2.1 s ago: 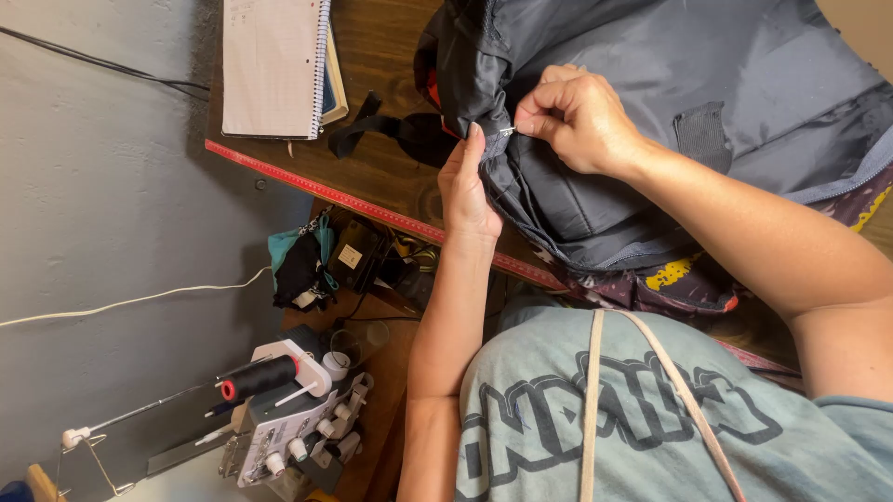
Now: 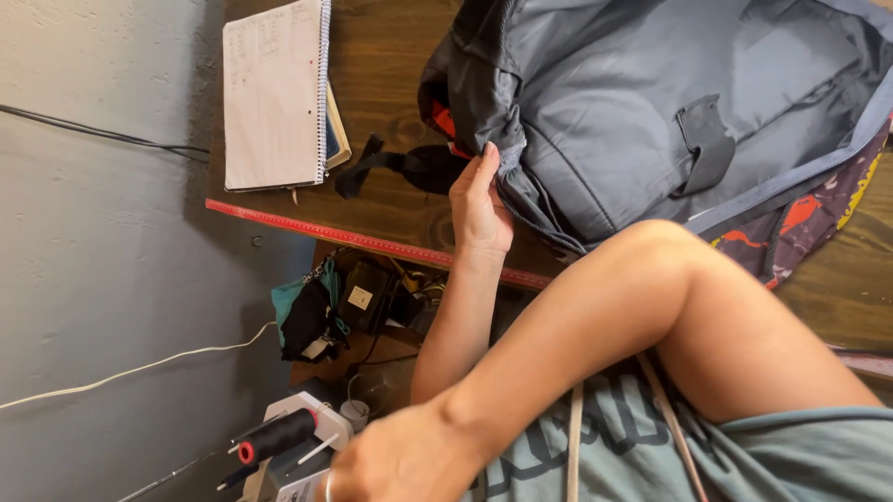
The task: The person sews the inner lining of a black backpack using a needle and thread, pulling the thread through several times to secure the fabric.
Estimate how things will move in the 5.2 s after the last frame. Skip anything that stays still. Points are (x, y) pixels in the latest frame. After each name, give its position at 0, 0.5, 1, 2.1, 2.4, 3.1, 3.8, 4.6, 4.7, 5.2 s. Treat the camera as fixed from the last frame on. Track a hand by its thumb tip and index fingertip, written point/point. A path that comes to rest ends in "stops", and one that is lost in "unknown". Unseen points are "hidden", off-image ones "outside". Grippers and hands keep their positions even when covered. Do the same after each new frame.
black backpack with grey lining: (656, 119) (659, 114) (652, 144) (655, 122) (654, 121) (654, 123) (650, 123) stops
sewing needle with black thread: hidden hidden hidden (527, 149) (521, 148) (524, 147) (518, 146) (508, 146) (508, 146) (500, 145)
right hand: outside/(374, 497) (545, 164)/(511, 183) (633, 94)/(594, 110) (534, 147)/(539, 146) (531, 151)/(533, 146) (533, 145)/(537, 146) (525, 144)/(530, 145) (516, 147)/(517, 144) (518, 147)/(519, 144) (519, 144)/(527, 142)

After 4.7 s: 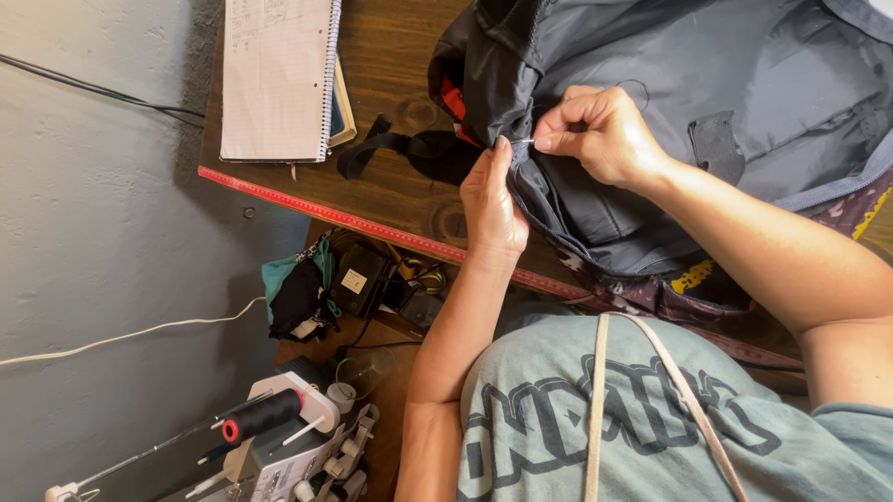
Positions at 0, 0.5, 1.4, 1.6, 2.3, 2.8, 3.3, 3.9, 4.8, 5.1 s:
sewing needle with black thread: (526, 141) (518, 139) hidden hidden hidden hidden outside (515, 45) (508, 110) (521, 121)
left hand: (503, 140)/(517, 143) (505, 144)/(516, 139) (512, 148)/(513, 163) (515, 146)/(515, 160) (511, 139)/(500, 174) (497, 137)/(499, 148) (507, 133)/(500, 142) (501, 139)/(489, 141) (510, 149)/(491, 129) (511, 151)/(488, 132)
right hand: (536, 142)/(537, 140) (538, 140)/(547, 138) (378, 340)/(387, 337) (339, 475)/(360, 462) (558, 205)/(540, 219) (665, 31)/(638, 11) (506, 49)/(499, 14) (499, 40)/(495, 12) (512, 122)/(527, 118) (521, 131)/(532, 123)

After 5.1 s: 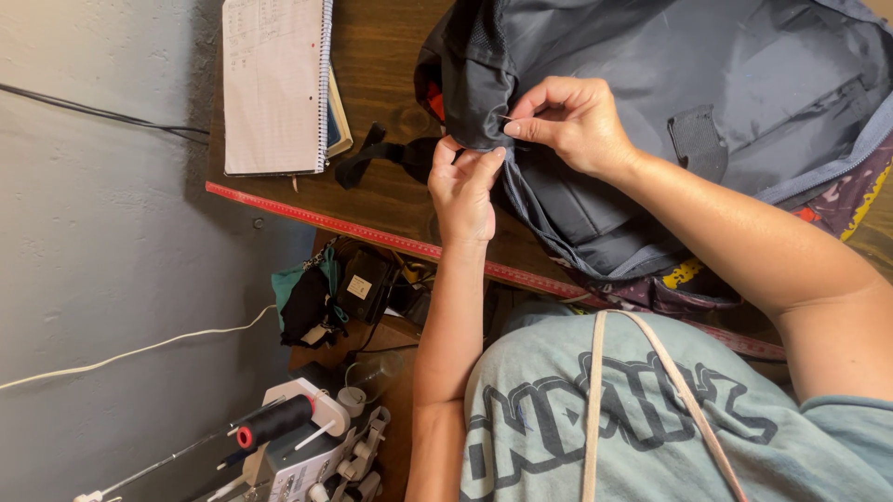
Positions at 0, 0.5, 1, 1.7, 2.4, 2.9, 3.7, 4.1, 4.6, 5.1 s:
sewing needle with black thread: (507, 119) (516, 145) stops
left hand: (499, 150)/(476, 132) (491, 144)/(469, 143) (492, 144)/(470, 147) (497, 140)/(477, 138) (487, 151)/(472, 153) stops
right hand: (507, 129)/(518, 120) (521, 140)/(531, 137) (528, 147)/(534, 145) (523, 154)/(527, 148) (517, 157)/(521, 151) (522, 148)/(526, 146) stops

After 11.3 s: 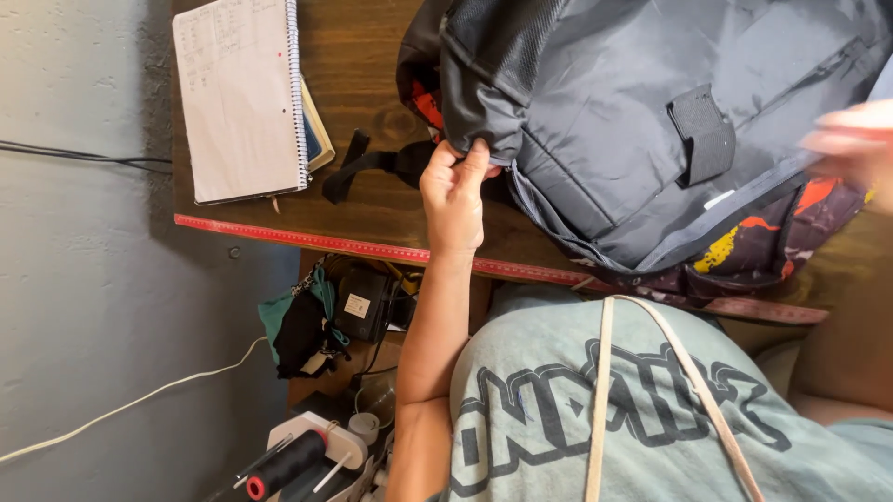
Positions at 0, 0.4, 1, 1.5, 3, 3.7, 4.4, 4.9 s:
black backpack with grey lining: (642, 125) (647, 123) (643, 119) (637, 137) (637, 129) (635, 125) (637, 115) (633, 107)
sewing needle with black thread: hidden (471, 117) (456, 70) (528, 24) (513, 152) (512, 152) (521, 155) (508, 148)
left hand: (481, 142)/(485, 141) (483, 145)/(485, 154) (504, 128)/(495, 138) (495, 129)/(489, 123) (492, 123)/(482, 130) (492, 121)/(481, 132) (495, 122)/(485, 135) (499, 122)/(491, 136)
right hand: (792, 153)/(764, 129) (488, 111)/(497, 111) (461, 75)/(467, 69) (524, 55)/(534, 50) (516, 158)/(518, 155) (517, 153)/(520, 151) (533, 153)/(537, 152) (513, 145)/(519, 136)

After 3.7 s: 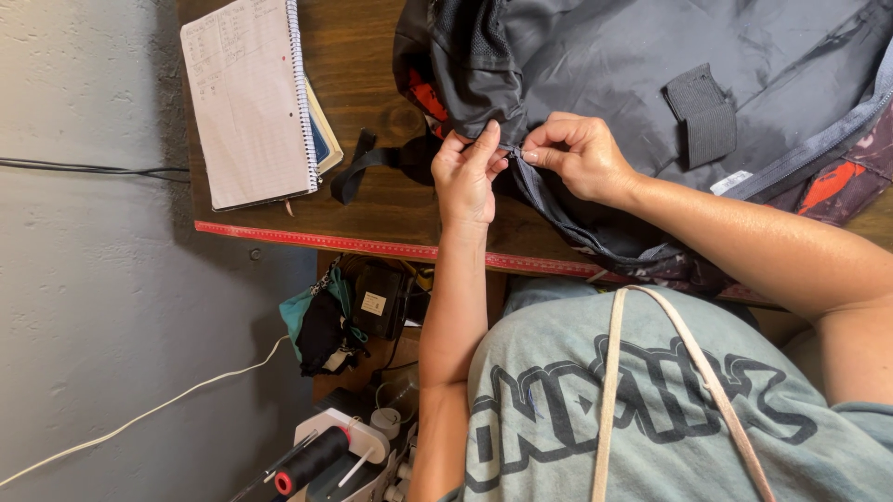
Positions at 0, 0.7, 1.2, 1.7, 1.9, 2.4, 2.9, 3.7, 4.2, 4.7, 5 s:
black backpack with grey lining: (642, 119) (643, 108) (638, 101) (652, 82) (656, 98) (632, 116) (633, 108) (627, 125) (639, 118) stops
right hand: (522, 153)/(524, 150) (537, 153)/(542, 151) (515, 147)/(521, 138) (475, 123)/(484, 123) (500, 99)/(514, 98) (740, 192)/(732, 264) (598, 191)/(604, 196) outside (537, 172)/(539, 167) stops

